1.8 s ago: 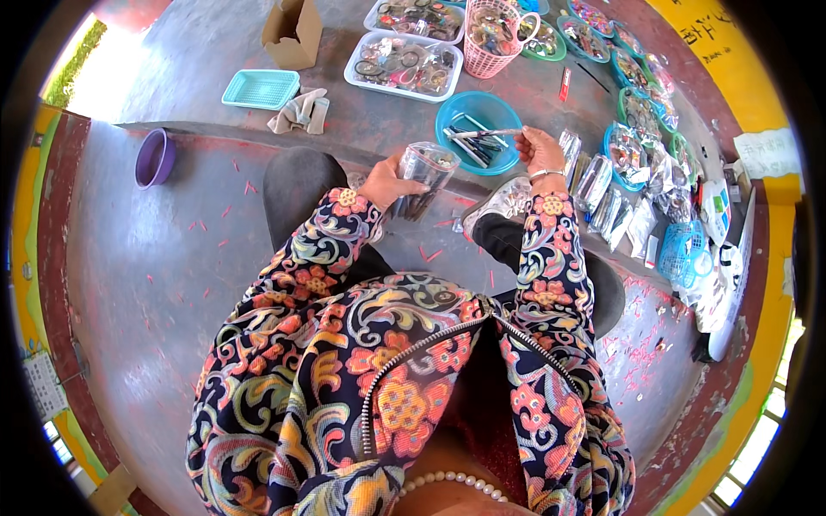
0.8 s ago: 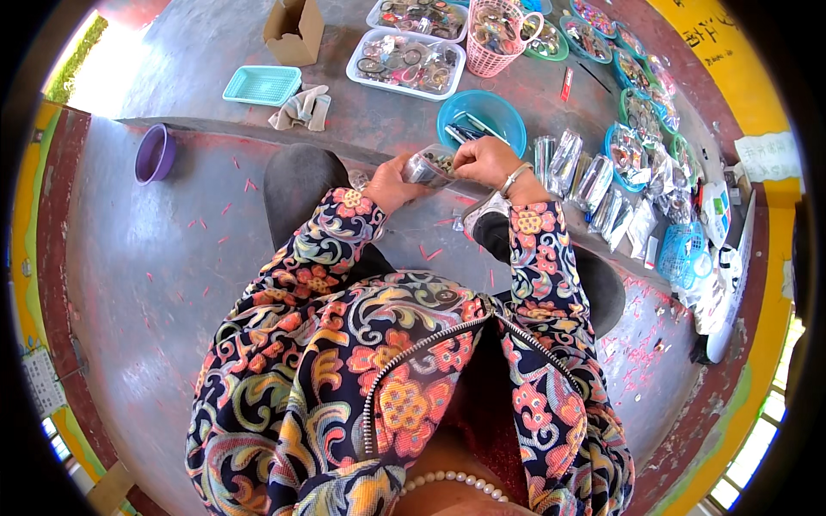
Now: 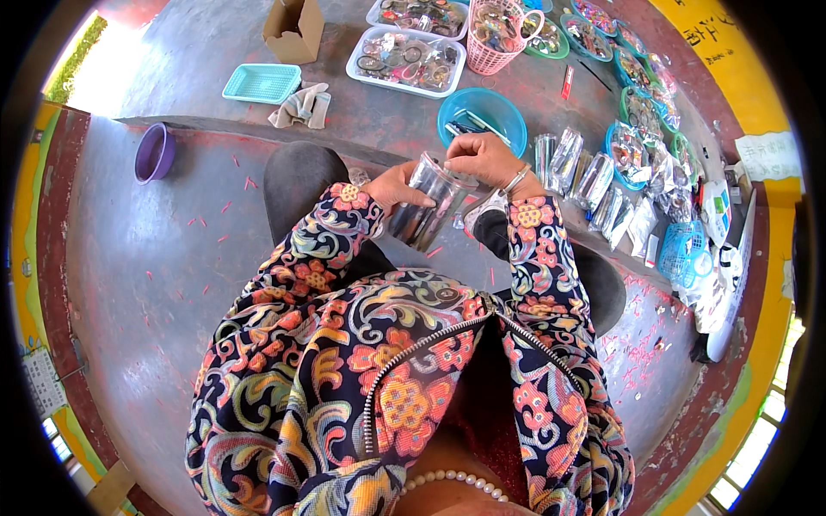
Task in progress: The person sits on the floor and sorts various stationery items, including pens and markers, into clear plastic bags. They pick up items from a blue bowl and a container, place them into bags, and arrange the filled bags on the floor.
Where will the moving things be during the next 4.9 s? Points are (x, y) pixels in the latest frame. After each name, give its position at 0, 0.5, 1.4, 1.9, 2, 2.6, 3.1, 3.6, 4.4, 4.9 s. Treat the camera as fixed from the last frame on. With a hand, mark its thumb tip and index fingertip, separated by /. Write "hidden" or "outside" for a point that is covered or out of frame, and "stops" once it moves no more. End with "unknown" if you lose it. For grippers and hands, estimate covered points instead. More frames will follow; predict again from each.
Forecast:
clear plastic bag of pens: (427, 203) (425, 191) (429, 174) (429, 182) (427, 188) (429, 188) (425, 185) (415, 166) (426, 135) (432, 141)
white patterned pen: hidden hidden hidden hidden hidden (454, 150) (487, 126) hidden hidden hidden
left hand: (429, 204)/(440, 176) (425, 194)/(433, 167) (424, 190)/(427, 156) (429, 199)/(440, 153) (427, 199)/(439, 161) (425, 197)/(438, 162) (422, 191)/(431, 158) (408, 158)/(416, 139) (416, 194)/(434, 148) (429, 196)/(435, 155)
right hand: (449, 165)/(451, 164) (526, 114)/(523, 114) (458, 151)/(452, 148) (445, 167)/(441, 159) (446, 164)/(443, 159) (471, 133)/(468, 130) (526, 123)/(522, 127) (453, 147)/(448, 142) (436, 170)/(432, 137) (432, 171)/(443, 98)

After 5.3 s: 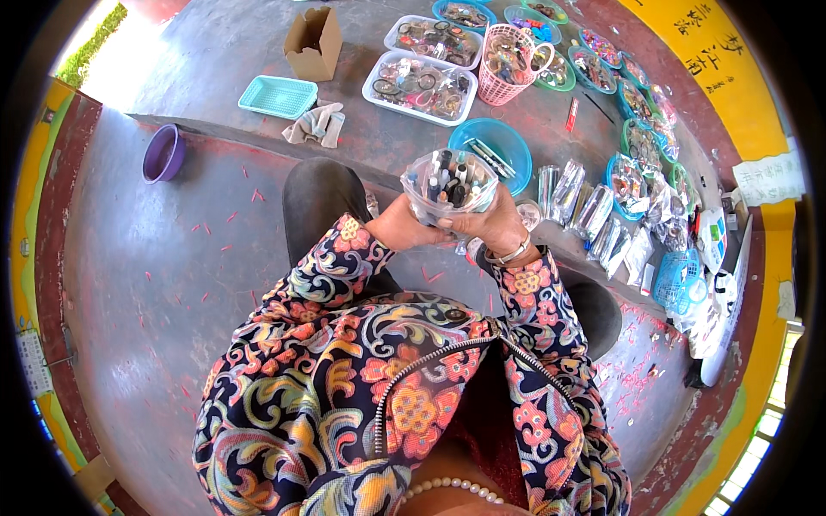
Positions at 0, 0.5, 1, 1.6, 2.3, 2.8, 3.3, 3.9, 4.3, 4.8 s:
clear plastic bag of pens: (449, 190) (462, 171) (436, 196) (417, 241) (421, 253) (425, 254) (436, 212) (434, 209) (430, 213) (415, 217)
mint green pen: hidden hidden hidden hidden hidden (454, 227) (463, 196) (503, 160) (521, 156) (510, 150)
left hand: (451, 240)/(458, 199) (456, 217)/(454, 188) (442, 182)/(458, 180) (418, 233)/(444, 217) (417, 249)/(446, 245) (413, 231)/(431, 246) (450, 227)/(452, 204) (439, 215)/(447, 199) (433, 218)/(445, 207) (419, 220)/(430, 212)
right hand: (442, 224)/(448, 167) (456, 191)/(455, 167) (436, 190)/(442, 167) (455, 207)/(453, 181) (460, 238)/(462, 230) (452, 280)/(450, 277) (476, 193)/(486, 186) (530, 146)/(521, 147) (566, 155)/(556, 144) (543, 167)/(550, 156)

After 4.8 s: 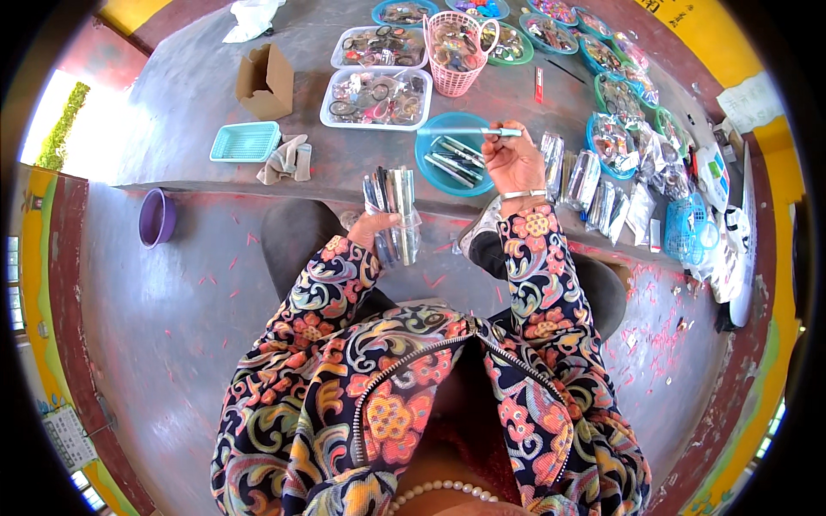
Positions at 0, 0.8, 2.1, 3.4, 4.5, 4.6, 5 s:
slim white pen: hidden hidden hidden hidden (441, 152) (440, 147) (463, 172)
right hand: (506, 140)/(510, 127) (434, 169)/(434, 169) (504, 138)/(503, 130) (456, 167)/(453, 171) (480, 141)/(473, 135) (481, 140)/(474, 134) (494, 163)/(492, 161)

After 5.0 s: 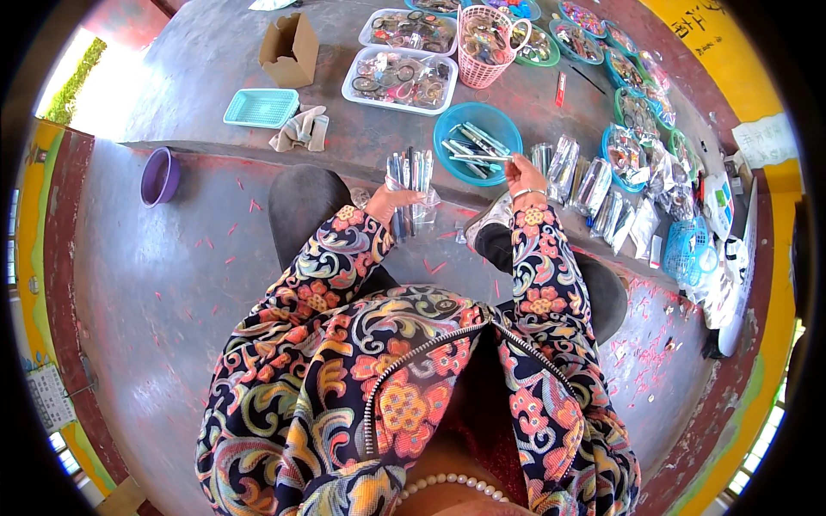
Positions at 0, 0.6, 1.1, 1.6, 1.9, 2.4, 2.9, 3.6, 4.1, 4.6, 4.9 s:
cream pen: hidden hidden hidden (460, 162) (474, 148) (477, 156) hidden hidden hidden hidden hidden
pale blue and white pen: hidden hidden hidden (428, 165) (420, 162) (425, 164) (429, 167) (453, 158) (472, 135) hidden hidden
left hand: (419, 195)/(422, 180) (420, 200)/(423, 184) (422, 204)/(426, 185) (416, 207)/(421, 186) (413, 203)/(424, 182) (415, 202)/(420, 188) (418, 204)/(422, 190) (425, 213)/(430, 196) (420, 208)/(427, 189) stops
right hand: (514, 153)/(512, 151) (448, 157)/(448, 160) (442, 161)/(443, 169) (493, 131)/(487, 135) (506, 131)/(503, 135) (510, 160)/(502, 162) (490, 157)/(483, 154) (466, 136)/(464, 140) (506, 135)/(505, 133) (503, 165)/(502, 167) (495, 161)/(492, 159)

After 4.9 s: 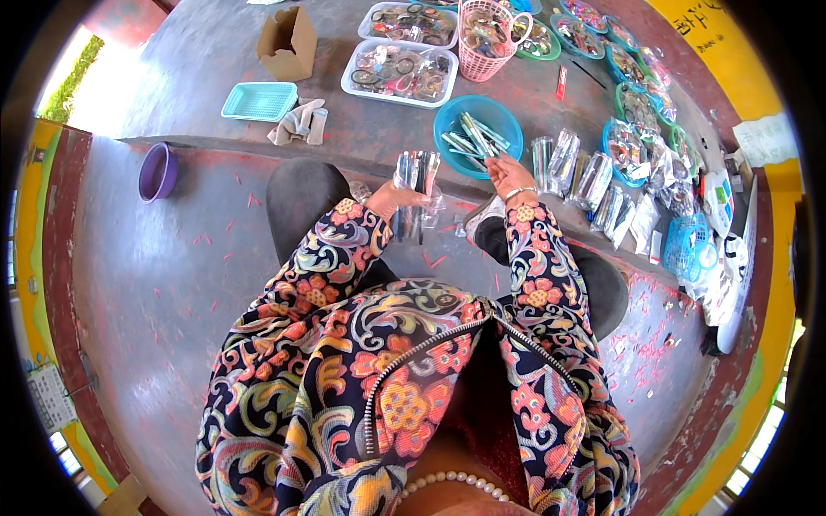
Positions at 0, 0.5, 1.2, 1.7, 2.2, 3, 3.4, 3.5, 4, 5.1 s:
pale pink pen: hidden hidden (463, 149) (468, 128) hidden hidden hidden hidden hidden hidden
thin black pen: hidden hidden hidden hidden hidden (434, 180) (457, 143) (457, 138) (456, 126) (474, 134)
right hand: (499, 156)/(496, 154) (428, 166)/(433, 169) (491, 130)/(486, 133) (509, 131)/(504, 129) (505, 158)/(499, 158) (442, 153)/(444, 157) (500, 132)/(491, 131) (498, 134)/(492, 130) (499, 135)/(496, 134) (437, 160)/(436, 163)

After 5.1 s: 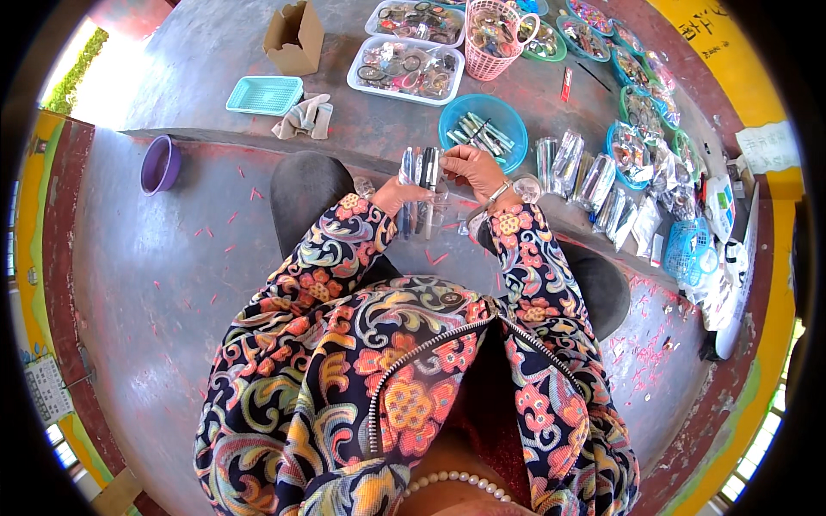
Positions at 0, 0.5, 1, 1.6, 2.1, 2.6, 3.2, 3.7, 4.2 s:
white pen: (436, 174) (446, 167) (486, 132) (479, 151) (499, 143) hidden hidden hidden hidden
thick white marker: hidden hidden (429, 175) (432, 175) (432, 174) (432, 174) (440, 174) (477, 138) (479, 151)
right hand: (443, 158)/(441, 161) (461, 144)/(457, 149) (518, 137)/(514, 140) (494, 146)/(498, 146) (521, 149)/(520, 152) (507, 156)/(503, 153) (449, 149)/(451, 153) (513, 121)/(509, 127) (517, 148)/(510, 152)

